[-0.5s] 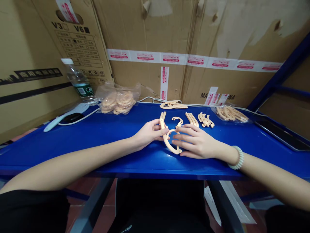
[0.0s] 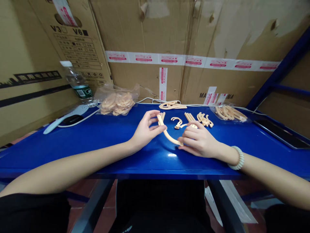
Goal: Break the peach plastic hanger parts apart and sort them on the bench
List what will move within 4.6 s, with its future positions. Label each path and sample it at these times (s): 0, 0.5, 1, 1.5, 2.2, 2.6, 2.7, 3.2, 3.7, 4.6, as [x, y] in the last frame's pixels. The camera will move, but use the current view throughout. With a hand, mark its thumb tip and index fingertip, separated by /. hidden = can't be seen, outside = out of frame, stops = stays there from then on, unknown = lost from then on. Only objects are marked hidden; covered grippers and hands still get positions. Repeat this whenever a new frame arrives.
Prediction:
curved peach plastic hanger arm: [168, 135] [173, 147] [161, 126] [154, 112] [160, 119] [160, 116] stops
peach plastic hanger hook: [192, 127] [190, 128] [181, 133] [182, 131] [178, 124] [179, 119] stops
left hand: [167, 125]/[160, 113] [175, 146]/[173, 147] [171, 145]/[169, 151] [158, 125]/[162, 126] [162, 132]/[164, 129] [164, 135]/[167, 129] [166, 139]/[170, 132] [168, 142]/[171, 130] [164, 135]/[168, 124] [165, 139]/[168, 125]
right hand: [179, 146]/[180, 143] [175, 150]/[180, 148] [174, 154]/[174, 150] [180, 134]/[178, 131] [178, 125]/[176, 125] [185, 120]/[182, 117] [197, 117]/[193, 115] [206, 128]/[199, 123] [205, 122]/[199, 118] [179, 148]/[173, 124]

